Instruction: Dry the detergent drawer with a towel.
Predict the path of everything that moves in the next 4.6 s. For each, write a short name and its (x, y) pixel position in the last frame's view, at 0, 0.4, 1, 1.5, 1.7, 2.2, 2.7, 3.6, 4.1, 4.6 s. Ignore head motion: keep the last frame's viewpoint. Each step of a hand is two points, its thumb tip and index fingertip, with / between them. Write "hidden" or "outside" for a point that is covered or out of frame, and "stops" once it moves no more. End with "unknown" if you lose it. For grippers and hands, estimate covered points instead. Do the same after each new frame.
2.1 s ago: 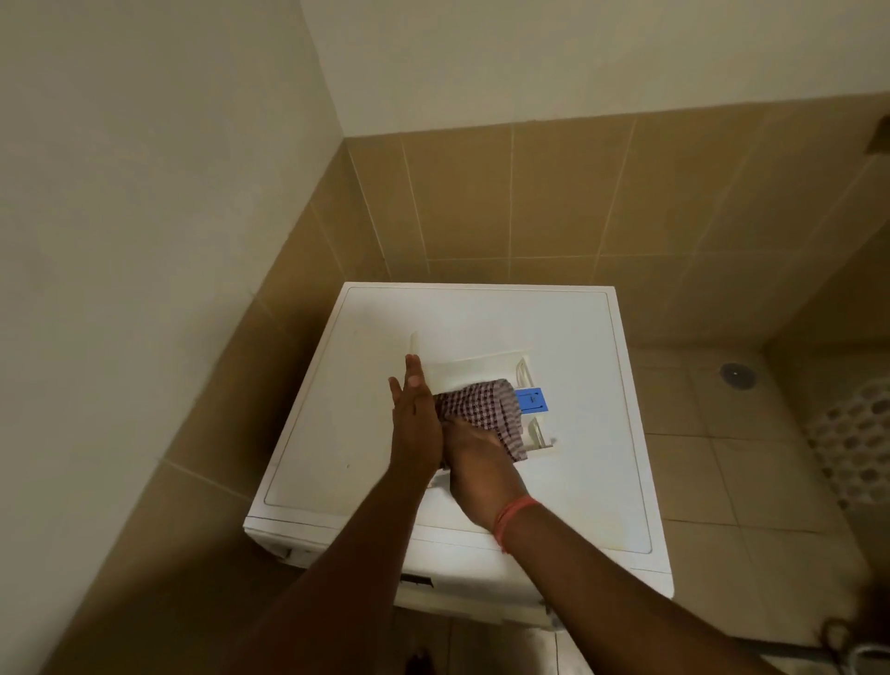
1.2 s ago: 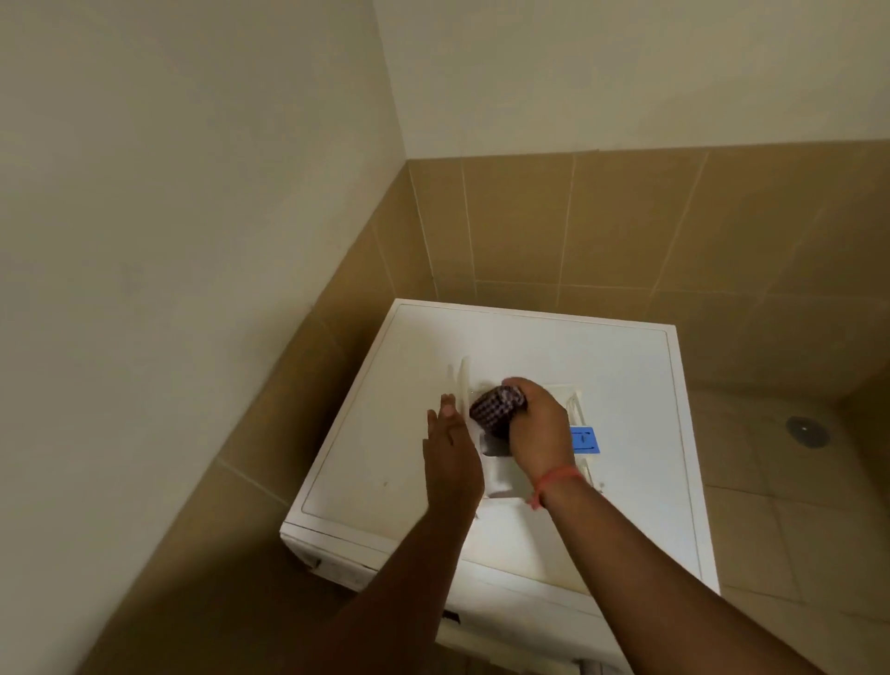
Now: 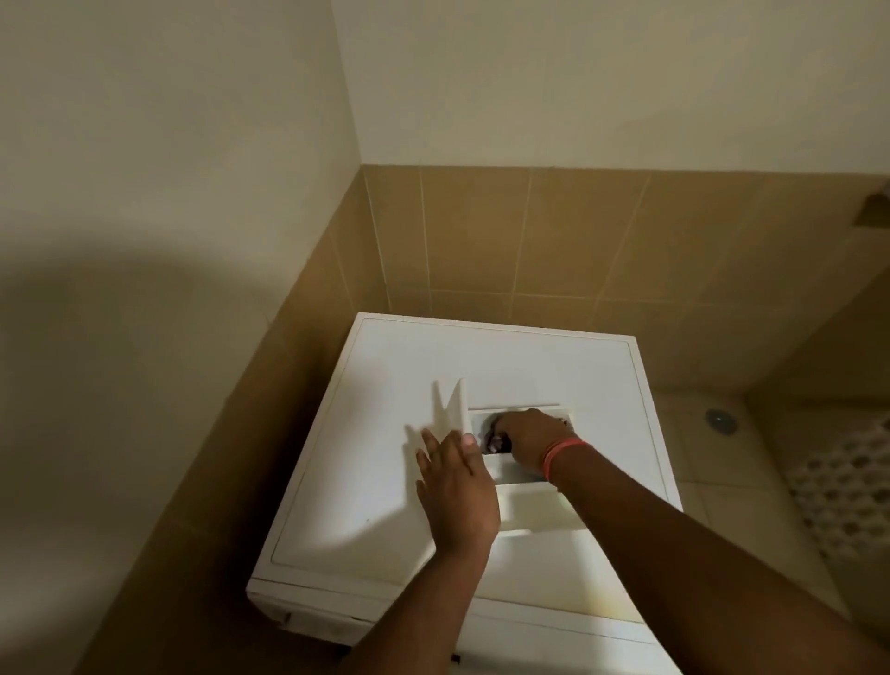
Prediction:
checkered towel: (498, 436) (496, 436) (485, 434) (482, 439) (511, 432) (503, 435) (471, 409) (534, 407) (542, 407) (474, 432)
left hand: (463, 437)/(456, 429) (471, 437)/(447, 421) (467, 436)/(440, 420) (465, 439)/(440, 420) (470, 435)/(440, 418) (468, 435)/(440, 419) (467, 437)/(438, 421) (468, 435)/(434, 419) (474, 436)/(439, 407) (474, 437)/(441, 408)
right hand: (508, 440)/(491, 438) (518, 435)/(491, 437) (502, 425)/(493, 423) (503, 437)/(470, 430) (534, 434)/(503, 426) (518, 438)/(495, 433) (476, 431)/(459, 420) (551, 399)/(539, 376) (559, 393)/(547, 370) (491, 439)/(472, 431)

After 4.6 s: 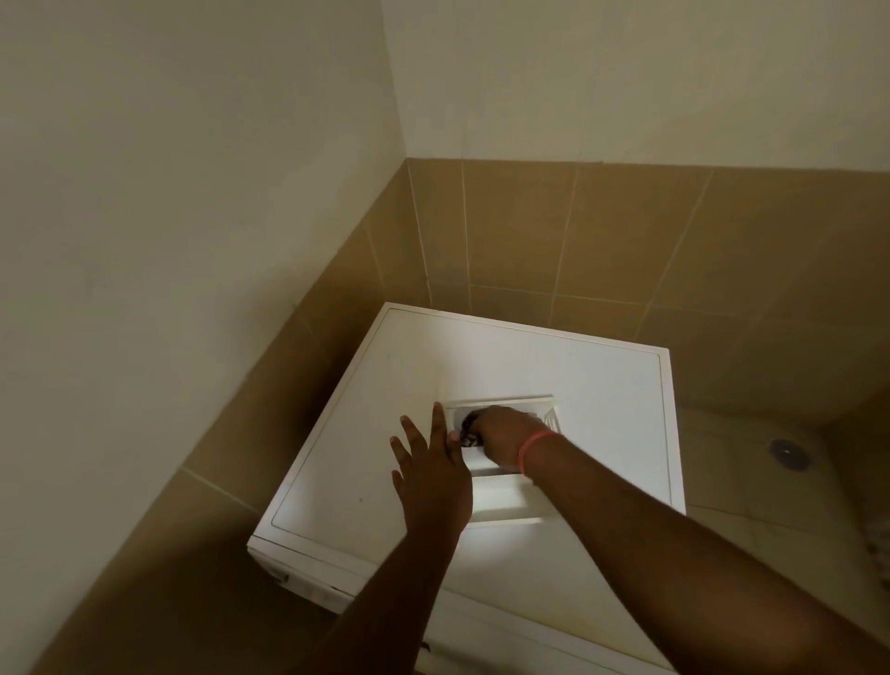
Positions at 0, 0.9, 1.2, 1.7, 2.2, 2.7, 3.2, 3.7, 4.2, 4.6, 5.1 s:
white detergent drawer with blue insert: (494, 469) (491, 460) (498, 457) (498, 453) (485, 452) (492, 463) (493, 459) (490, 457) (494, 458) (496, 461) (472, 464)
checkered towel: (471, 430) (513, 435) (508, 436) (528, 435) (515, 431) (486, 448) (549, 496) (538, 497) (607, 486) (621, 500) (604, 499)
left hand: (457, 435)/(434, 402) (453, 430)/(437, 403) (450, 429)/(438, 403) (451, 431)/(435, 404) (443, 428)/(430, 403) (445, 426)/(426, 402) (447, 431)/(426, 405) (445, 429)/(424, 404) (447, 430)/(427, 404) (456, 437)/(412, 418) (429, 479)/(391, 464)
right hand: (487, 440)/(471, 429) (501, 472)/(475, 461) (484, 473)/(478, 477) (493, 490)/(471, 464) (488, 482)/(461, 468) (505, 458)/(485, 451) (484, 518)/(458, 505) (491, 526)/(460, 511) (637, 505)/(594, 471) (630, 483)/(611, 476) (624, 481)/(622, 450)

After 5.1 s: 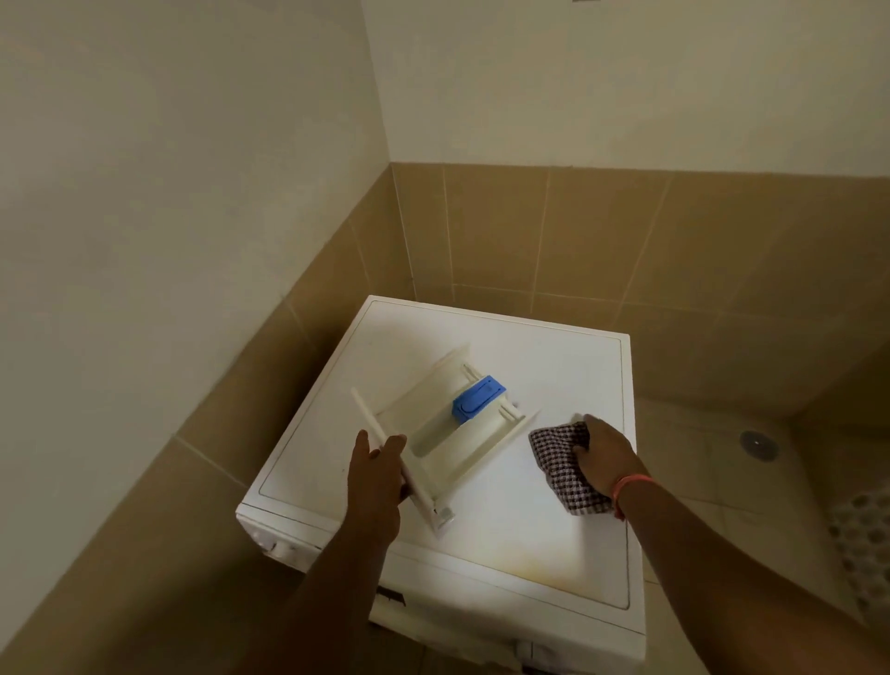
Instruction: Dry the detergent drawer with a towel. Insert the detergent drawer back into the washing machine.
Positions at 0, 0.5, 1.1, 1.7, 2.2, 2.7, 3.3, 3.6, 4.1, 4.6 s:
white detergent drawer with blue insert: (442, 429) (391, 469) (329, 520) outside outside (243, 667) (267, 640) (264, 636) (270, 631) (273, 630)
checkered towel: (567, 468) (611, 469) (580, 468) stops
left hand: (402, 440)/(369, 430) (374, 486)/(335, 486) (306, 552)/(274, 543) (194, 634)/(225, 620) outside (167, 674)/(194, 628) (192, 644)/(220, 602) (189, 639)/(218, 598) (195, 631)/(226, 592) (204, 627)/(230, 590)
right hand: (582, 447)/(582, 421) (545, 440)/(546, 428) (375, 567)/(400, 524) outside/(332, 670) outside outside/(303, 665) outside/(324, 641) outside/(318, 637) outside/(323, 635) outside/(321, 631)

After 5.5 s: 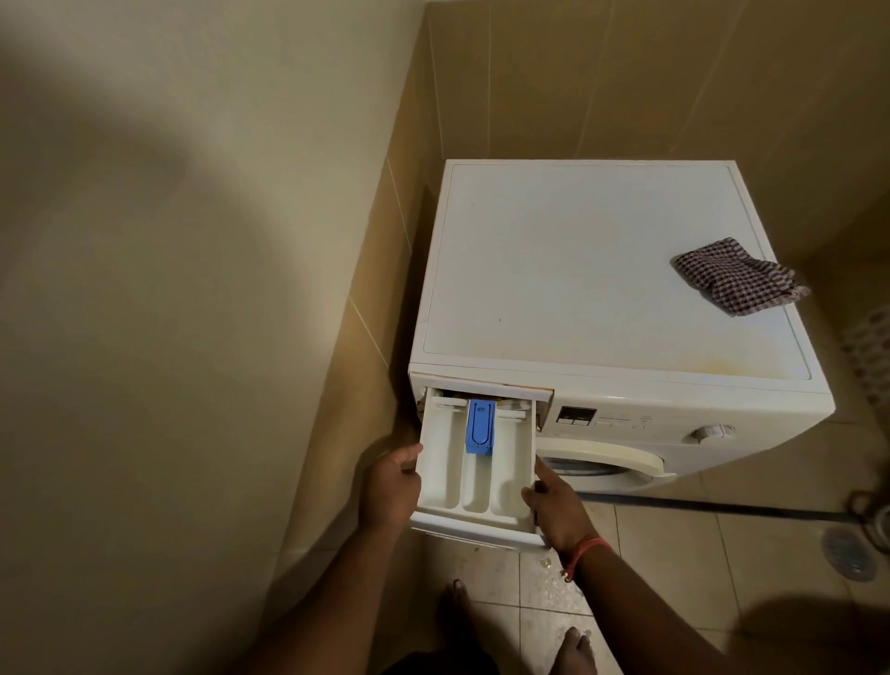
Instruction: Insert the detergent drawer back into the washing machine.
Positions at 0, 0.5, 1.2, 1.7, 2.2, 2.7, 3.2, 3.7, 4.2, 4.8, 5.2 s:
white detergent drawer with blue insert: (477, 465) (479, 447) (484, 443) (483, 435) (483, 431) (486, 401) (487, 396) (482, 397) (480, 398) (479, 428) (477, 452)
left hand: (407, 476)/(417, 445) (414, 445)/(422, 421) (474, 488)/(456, 454) (471, 461)/(443, 465) (456, 463)/(431, 393) (460, 391)/(431, 325) (460, 388)/(424, 325) (429, 416)/(434, 416) (412, 396)/(446, 405) (411, 438)/(451, 445) (400, 476)/(443, 477)
right hand: (529, 494)/(522, 453) (530, 461)/(523, 436) (531, 452)/(527, 434) (535, 428)/(530, 417) (515, 477)/(541, 419) (523, 410)/(545, 343) (522, 404)/(544, 346) (507, 428)/(498, 419) (504, 428)/(494, 417) (509, 468)/(492, 454) (501, 513)/(488, 494)

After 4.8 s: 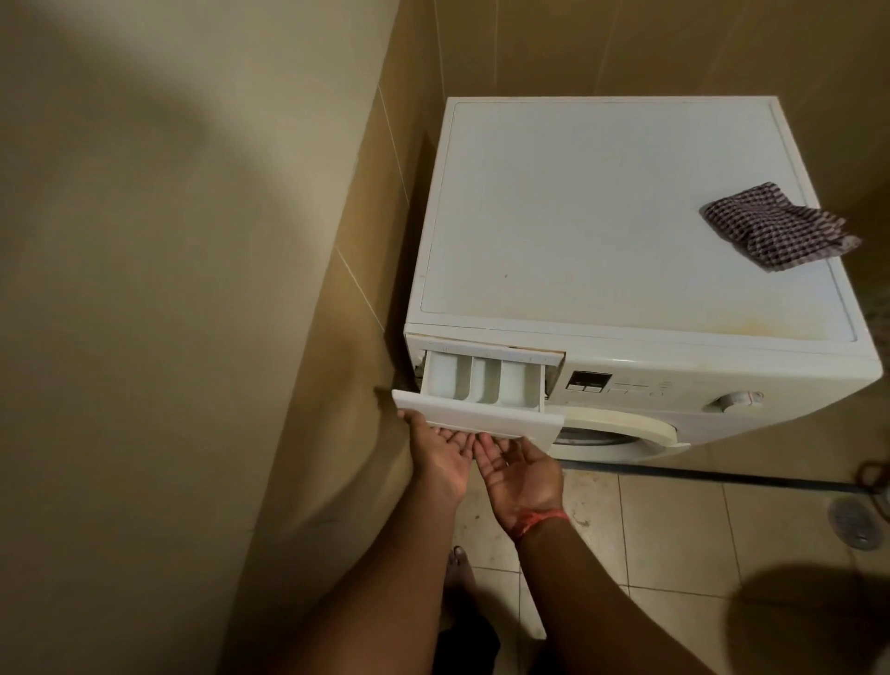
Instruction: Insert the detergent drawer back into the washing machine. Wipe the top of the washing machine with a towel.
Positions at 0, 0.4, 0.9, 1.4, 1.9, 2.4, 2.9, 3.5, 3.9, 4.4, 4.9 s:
white detergent drawer with blue insert: (481, 394) (478, 415) (477, 417) (482, 420) (480, 414) (480, 412) (492, 365) (509, 356) stops
left hand: (407, 405)/(451, 412) (395, 445)/(442, 446) (407, 450)/(401, 464) (438, 460)/(419, 376) (440, 459)/(442, 375) (421, 462)/(426, 447) (457, 355)/(436, 269) (476, 354)/(479, 278) (546, 324)/(543, 244) (726, 267)/(727, 185) (704, 283)/(695, 207)
right hand: (513, 437)/(496, 423) (504, 484)/(490, 464) (535, 505)/(540, 489) (522, 483)/(558, 407) (532, 482)/(536, 443) (533, 484)/(535, 480) (534, 376)/(563, 288) (526, 378)/(553, 298) (593, 338)/(631, 275) (792, 269)/(829, 205) (795, 270)/(799, 203)

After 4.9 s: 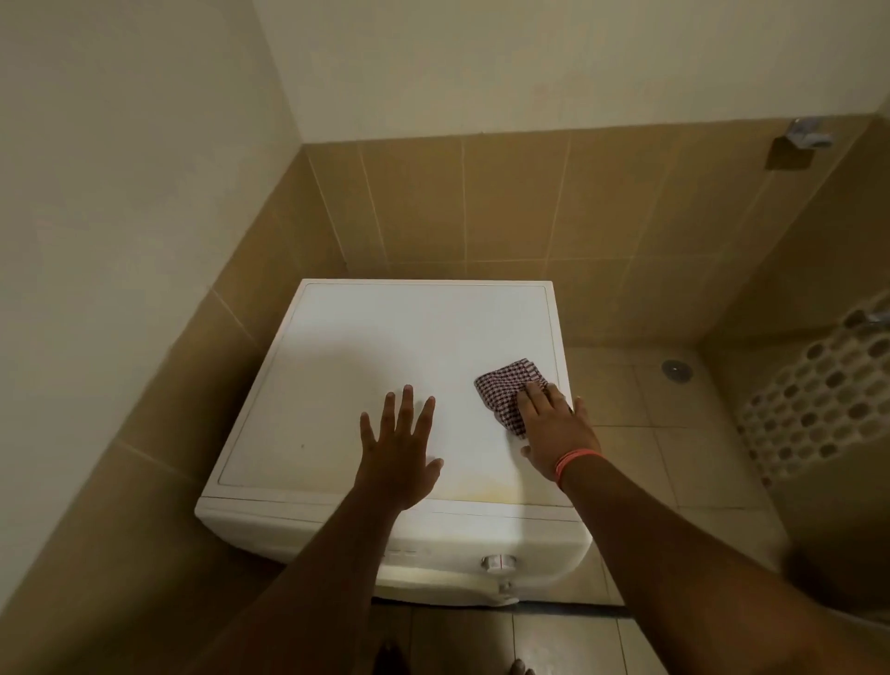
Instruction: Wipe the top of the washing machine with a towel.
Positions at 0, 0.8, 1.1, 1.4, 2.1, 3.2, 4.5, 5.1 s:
checkered towel: (513, 394) (522, 375) (491, 410) (481, 456) (538, 492) (527, 470) (495, 493) (531, 452)
left hand: (441, 459)/(427, 397) (437, 396)/(412, 371) (459, 383)/(477, 392) (465, 422)/(465, 419) (412, 430)/(409, 421) (449, 456)/(422, 410) (402, 414)/(390, 377) (394, 414)/(380, 379)
right hand: (522, 443)/(522, 387) (533, 364)/(522, 359) (526, 377)/(488, 385) (481, 446)/(485, 429) (519, 550)/(525, 515) (510, 507)/(510, 468) (468, 534)/(473, 490) (497, 476)/(514, 441)

